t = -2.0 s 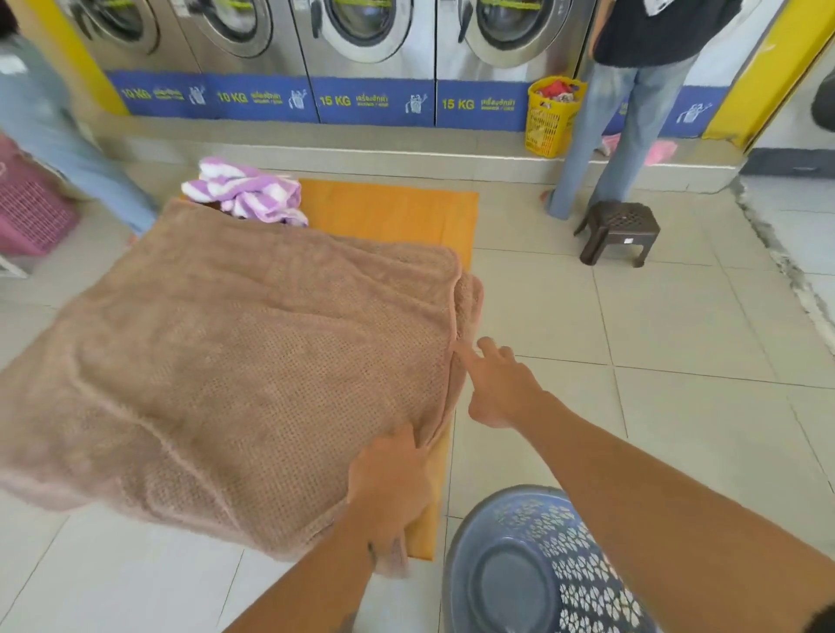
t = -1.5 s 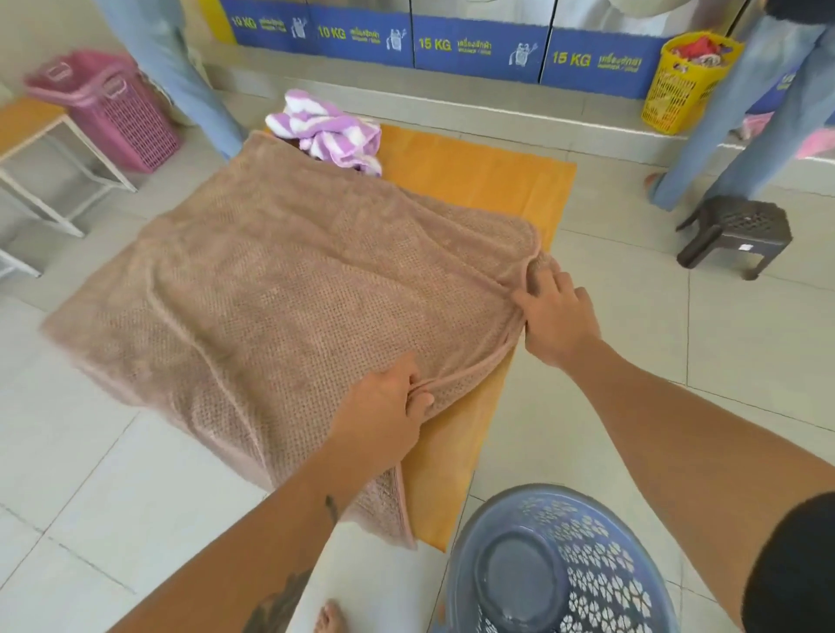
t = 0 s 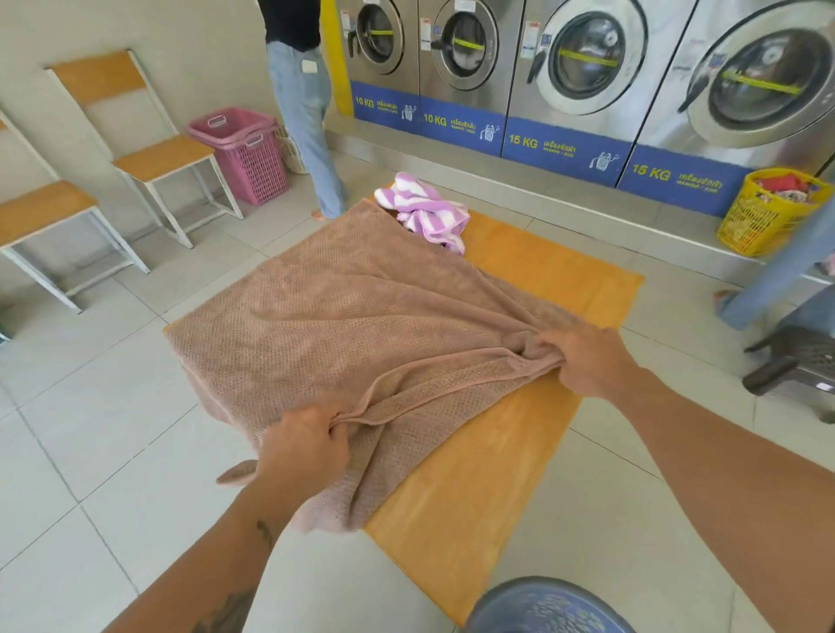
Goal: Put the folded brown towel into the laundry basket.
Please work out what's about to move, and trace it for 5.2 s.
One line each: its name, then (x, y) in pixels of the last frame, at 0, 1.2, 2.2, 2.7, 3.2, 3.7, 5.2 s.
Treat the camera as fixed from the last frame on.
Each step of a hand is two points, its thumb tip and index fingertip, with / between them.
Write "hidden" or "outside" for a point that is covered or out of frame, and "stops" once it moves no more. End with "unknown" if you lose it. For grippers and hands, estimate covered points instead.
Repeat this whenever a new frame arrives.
brown towel: (359, 346) (396, 366) (354, 368) (333, 351) (331, 344) (348, 331) (329, 327)
left hand: (340, 419)/(343, 428) (438, 423)/(437, 443) (242, 322)/(248, 329) (252, 324)/(254, 316) (239, 333)/(232, 318) (326, 297)/(337, 268) (285, 300)/(299, 291)
right hand: (571, 366)/(538, 355) (633, 370)/(612, 348) (417, 243)/(411, 224) (345, 244)/(339, 239) (343, 253)/(345, 232) (376, 290)/(387, 269) (351, 322)/(356, 298)

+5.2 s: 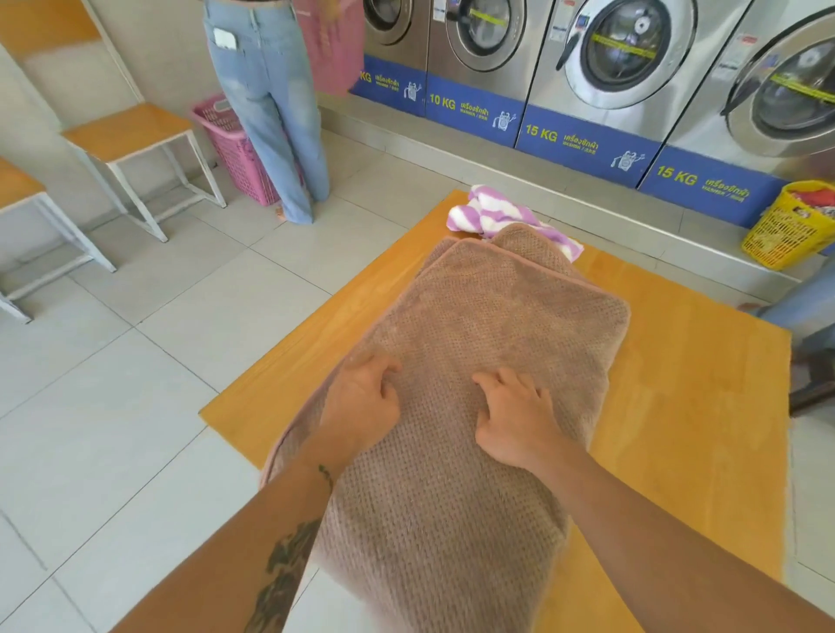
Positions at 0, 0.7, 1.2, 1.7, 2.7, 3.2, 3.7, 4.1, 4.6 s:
brown towel: (450, 418) (445, 487) (414, 467) (397, 474) (365, 520) (383, 492) (425, 461) (437, 427) (467, 375)
left hand: (386, 380)/(402, 364) (304, 573)/(341, 554) (265, 545)/(291, 494) (251, 521)/(270, 498) (257, 578)/(293, 542) (281, 471)/(330, 461) (274, 482)/(345, 433) (334, 396)/(334, 402) (405, 306)/(390, 343)
right hand: (481, 412)/(475, 371) outside/(504, 571) outside outside outside outside/(472, 577) (559, 586)/(530, 517) (561, 523)/(549, 508) (564, 420)/(567, 458)

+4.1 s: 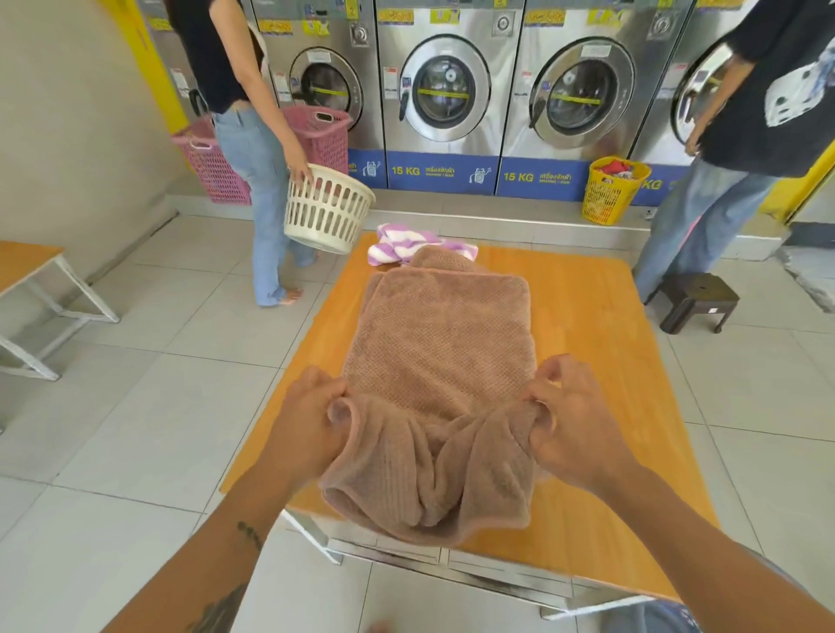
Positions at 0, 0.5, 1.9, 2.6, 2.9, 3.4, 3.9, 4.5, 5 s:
brown towel: (437, 392) (436, 365) (436, 354) (438, 363) (438, 363) (445, 384) (438, 385) (430, 401) (424, 392)
left hand: (355, 403)/(357, 407) (368, 332)/(366, 365) (418, 351)/(425, 331) (383, 375)/(378, 338) (354, 394)/(372, 352) (351, 460)/(325, 405) (314, 475)/(321, 407) (314, 471)/(326, 434) (347, 490)/(387, 426)
right hand: (537, 415)/(527, 411) (514, 366)/(527, 394) (464, 368)/(473, 344) (512, 389)/(525, 369) (535, 407)/(536, 369) (528, 480)/(553, 468) (567, 500)/(567, 462) (537, 509)/(541, 478) (506, 503)/(482, 448)

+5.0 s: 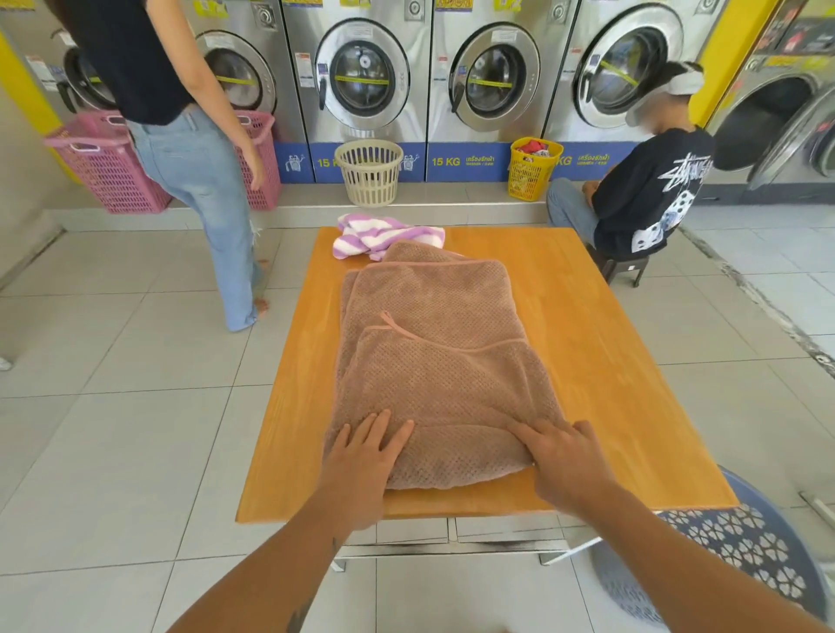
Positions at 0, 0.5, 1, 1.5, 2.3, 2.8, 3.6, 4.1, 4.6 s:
brown towel: (438, 372) (433, 381) (431, 394) (446, 388) (446, 366) (447, 353) (440, 367) (454, 385) (473, 395)
left hand: (378, 485)/(408, 412) (373, 466)/(406, 420) (378, 467)/(417, 418) (370, 350)/(390, 313) (375, 311)/(382, 308) (395, 298)/(396, 296) (412, 363)/(407, 337) (375, 327)/(359, 307) (458, 362)/(411, 330)
right hand: (539, 459)/(504, 414) (517, 471)/(475, 425) (534, 431)/(488, 427) (528, 364)/(494, 298) (501, 331)/(476, 301) (500, 314)/(486, 301) (485, 341)/(489, 322) (510, 401)/(526, 379) (495, 381)/(505, 381)

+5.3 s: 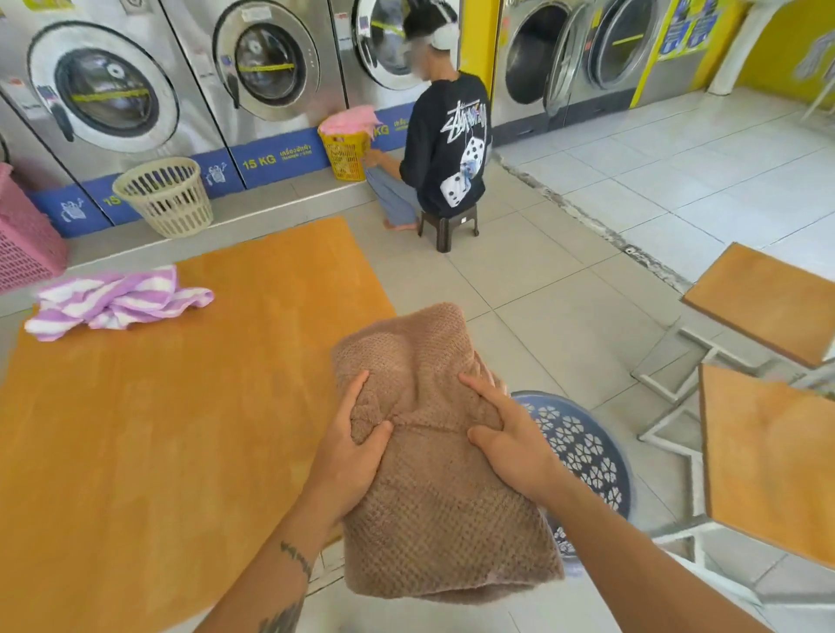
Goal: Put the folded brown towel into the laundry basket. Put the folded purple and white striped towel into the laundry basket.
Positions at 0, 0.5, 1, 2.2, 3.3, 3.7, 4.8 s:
brown towel: (433, 450) (582, 416) (551, 482) (587, 444) hidden hidden hidden
purple and white striped towel: (115, 301) (115, 301) (115, 301) (115, 301) (116, 299) (137, 308) (147, 474)
left hand: (392, 420)/(371, 365) (557, 400)/(527, 347) (533, 454)/(515, 431) (464, 354)/(475, 333) (62, 354)/(76, 337) (85, 366)/(102, 344) (14, 454)/(31, 458)
right hand: (475, 431)/(455, 375) (618, 404)/(602, 370) (572, 460)/(564, 447) (534, 326)/(517, 309) (158, 292)/(142, 279) (157, 318)/(146, 306) (116, 405)/(125, 386)

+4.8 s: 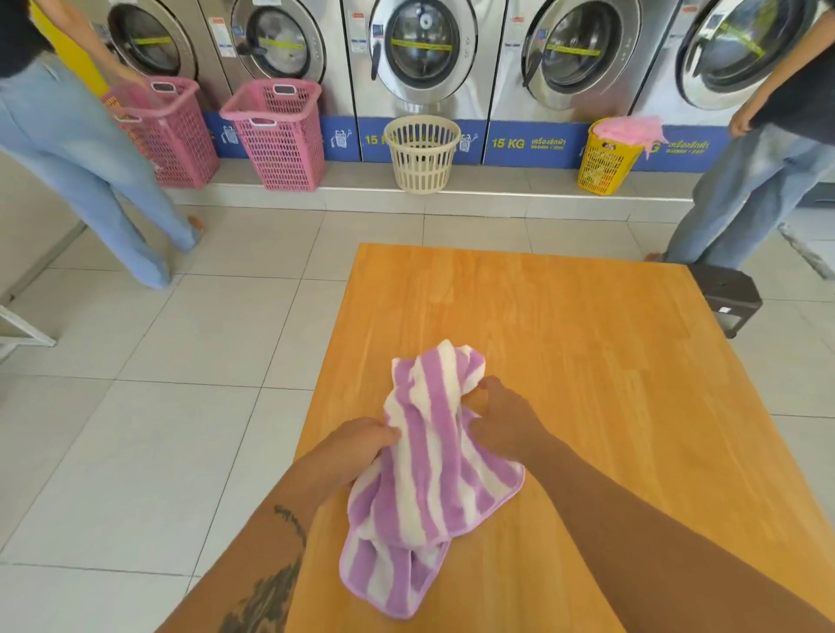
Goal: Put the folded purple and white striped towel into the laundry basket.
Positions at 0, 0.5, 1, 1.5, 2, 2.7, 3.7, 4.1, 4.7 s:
purple and white striped towel: (424, 470) (464, 432) (501, 486) (498, 505) (516, 477) (540, 345) (545, 405) (577, 386) (554, 363)
left hand: (397, 437)/(404, 445) (408, 389)/(421, 377) (384, 468)/(397, 462) (427, 410)/(429, 403) (438, 354)/(449, 319) (407, 365)/(434, 323) (397, 391)/(406, 385) (389, 319)/(398, 318) (396, 311)/(406, 317)
right hand: (473, 418)/(471, 393) (535, 410)/(520, 402) (652, 537)/(631, 524) (594, 448)/(599, 423) (629, 396)/(600, 385) (667, 407)/(650, 377) (696, 439)/(671, 407) (757, 393)/(731, 360) (720, 342)/(697, 342)

